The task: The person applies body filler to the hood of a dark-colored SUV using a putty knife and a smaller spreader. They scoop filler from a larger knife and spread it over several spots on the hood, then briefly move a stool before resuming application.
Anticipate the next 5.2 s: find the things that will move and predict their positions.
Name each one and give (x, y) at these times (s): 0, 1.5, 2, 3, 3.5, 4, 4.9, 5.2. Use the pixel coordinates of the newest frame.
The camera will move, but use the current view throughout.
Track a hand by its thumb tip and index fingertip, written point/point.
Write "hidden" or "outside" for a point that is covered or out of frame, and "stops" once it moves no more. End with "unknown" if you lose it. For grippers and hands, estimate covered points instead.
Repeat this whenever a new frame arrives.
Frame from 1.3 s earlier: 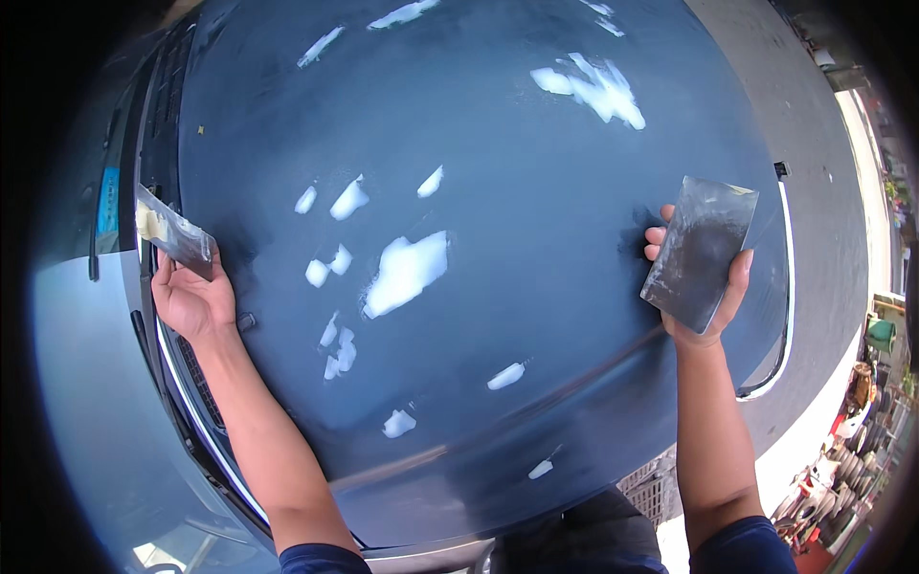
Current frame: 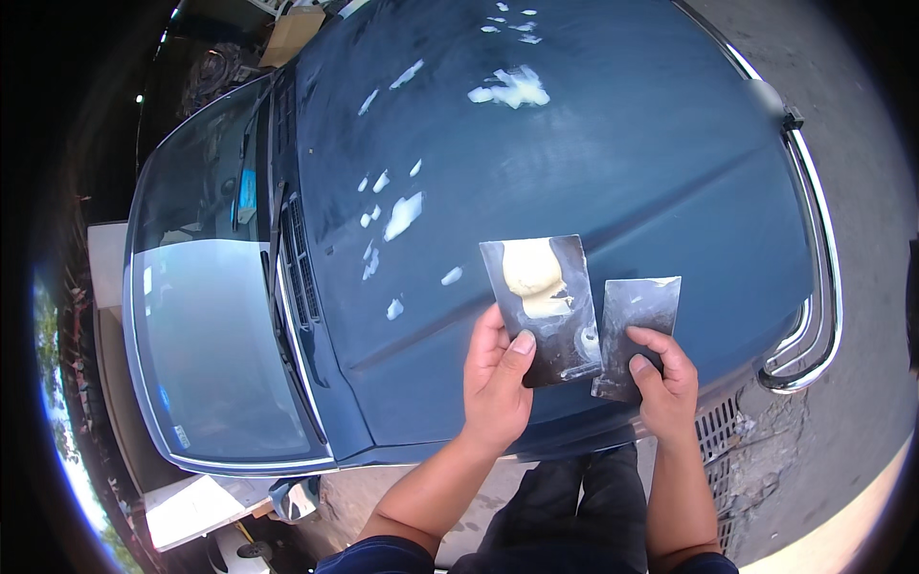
large metal putty knife with cream filler: (543, 309) (752, 161) (748, 162) (747, 161) (747, 161) (748, 156) (541, 115) (523, 112)
smaller dark metal spreader: (636, 334) (729, 224) (728, 224) (728, 222) (729, 222) (730, 221) (620, 137) (616, 95)
left hand: (525, 338)/(521, 292) (561, 97)/(529, 61) (618, 251)/(620, 178) (570, 163)/(564, 121) (576, 153)/(567, 113) (572, 149)/(570, 139) (532, 129)/(544, 110) (528, 130)/(532, 113)
right hand: (635, 357)/(642, 320) (753, 217)/(742, 212) (751, 218)/(740, 213) (752, 219)/(741, 211) (752, 217)/(741, 210) (751, 213)/(739, 206) (627, 158)/(624, 136) (651, 131)/(617, 62)

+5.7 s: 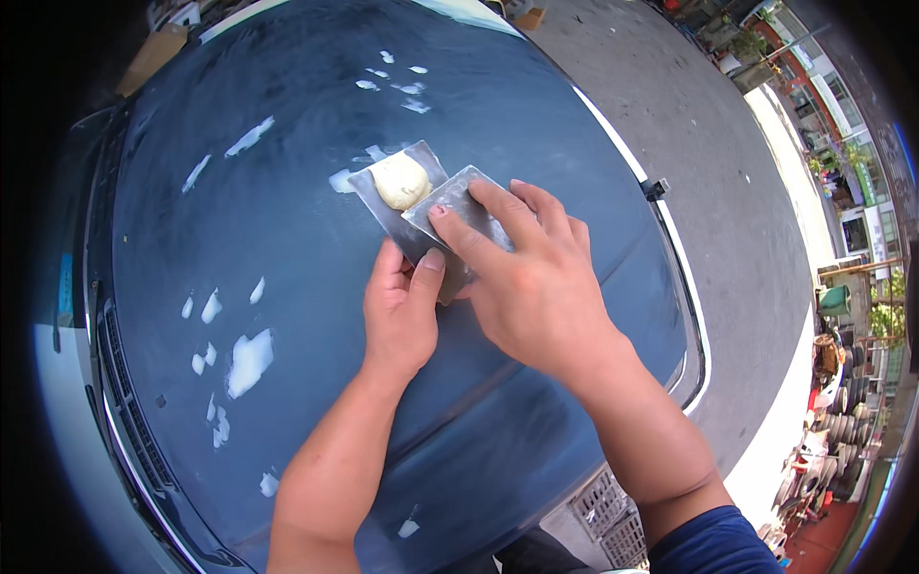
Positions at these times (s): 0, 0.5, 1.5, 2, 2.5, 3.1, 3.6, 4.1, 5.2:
large metal putty knife with cream filler: (412, 215) (417, 210) (400, 208) (354, 202) (311, 206) (315, 202) (320, 201) (323, 200) (351, 223)
smaller dark metal spreader: (462, 215) (462, 232) (534, 213) (529, 224) (484, 212) (482, 221) (481, 220) (470, 219) (650, 275)
left hand: (437, 249)/(438, 220) (441, 256)/(448, 231) (409, 237)/(411, 211) (372, 235)/(370, 216) (328, 227)/(326, 212) (332, 227)/(333, 212) (337, 225)/(338, 210) (341, 227)/(340, 209) (344, 245)/(337, 216)
right hand: (478, 271)/(449, 219) (493, 277)/(466, 239) (535, 256)/(517, 215) (537, 262)/(516, 227) (509, 235)/(488, 214) (505, 243)/(486, 227) (499, 246)/(479, 228) (493, 240)/(477, 228) (657, 299)/(651, 268)

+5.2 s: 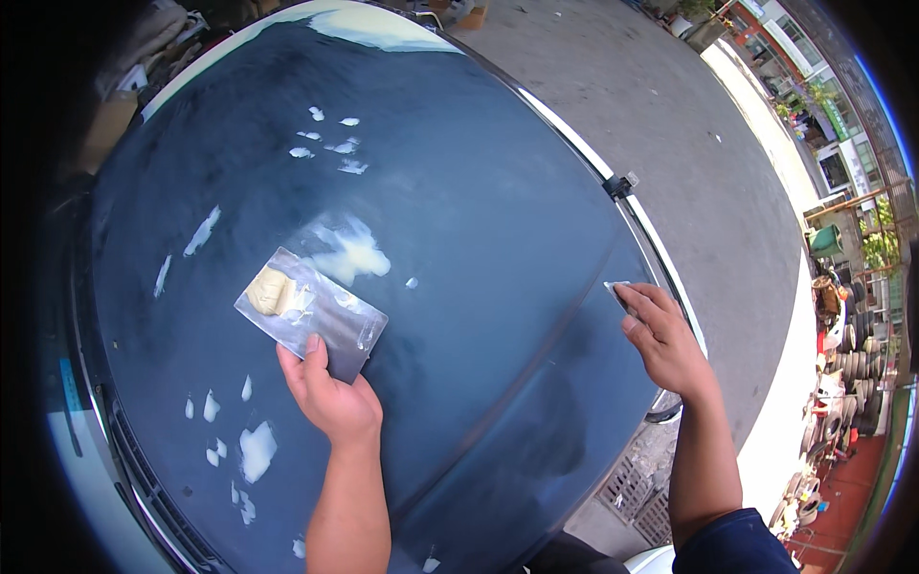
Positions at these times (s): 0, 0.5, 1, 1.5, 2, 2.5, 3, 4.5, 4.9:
smaller dark metal spreader: (622, 298) (570, 220) (447, 116) (429, 103) (430, 100) (421, 92) (340, 142) (335, 181) (347, 192)
left hand: (310, 340)/(298, 308) (312, 344)/(300, 309) (325, 347)/(312, 314) (330, 349)/(317, 313) (336, 349)/(322, 313) (337, 344)/(328, 312) (334, 345)/(324, 313) (330, 344)/(320, 312) (328, 340)/(322, 315)
right hand: (631, 323)/(622, 289) (585, 243)/(573, 212) (450, 136)/(456, 103) (406, 131)/(445, 86) (406, 131)/(447, 82) (401, 128)/(433, 69) (334, 186)/(347, 110) (366, 188)/(340, 182) (374, 191)/(347, 185)

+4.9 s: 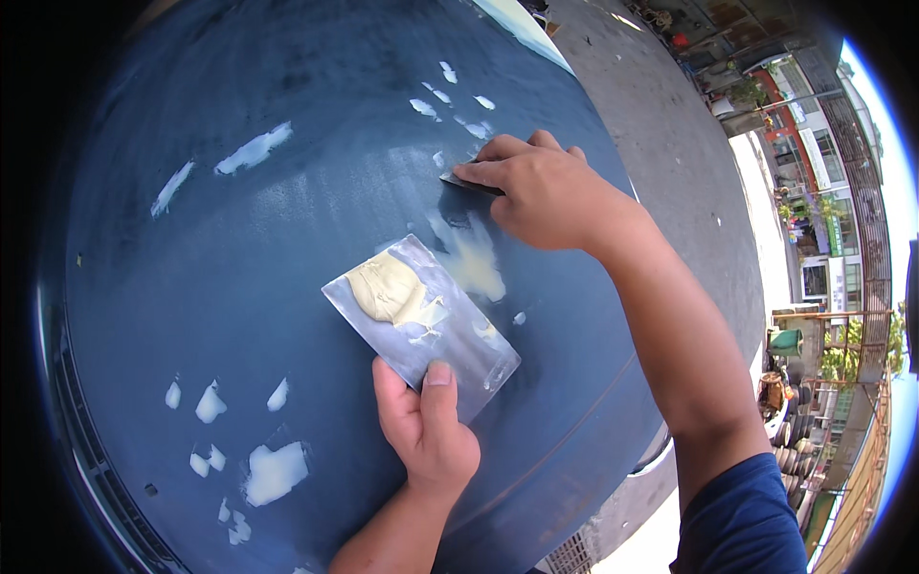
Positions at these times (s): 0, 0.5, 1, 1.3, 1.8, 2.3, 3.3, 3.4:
smaller dark metal spreader: (470, 182) (451, 156) (448, 151) (456, 174) (468, 185) (452, 165) (442, 169) (443, 171)
right hand: (509, 199)/(469, 174) (495, 186)/(454, 159) (493, 168)/(456, 148) (504, 188)/(459, 169) (518, 205)/(473, 179) (500, 192)/(457, 165) stops

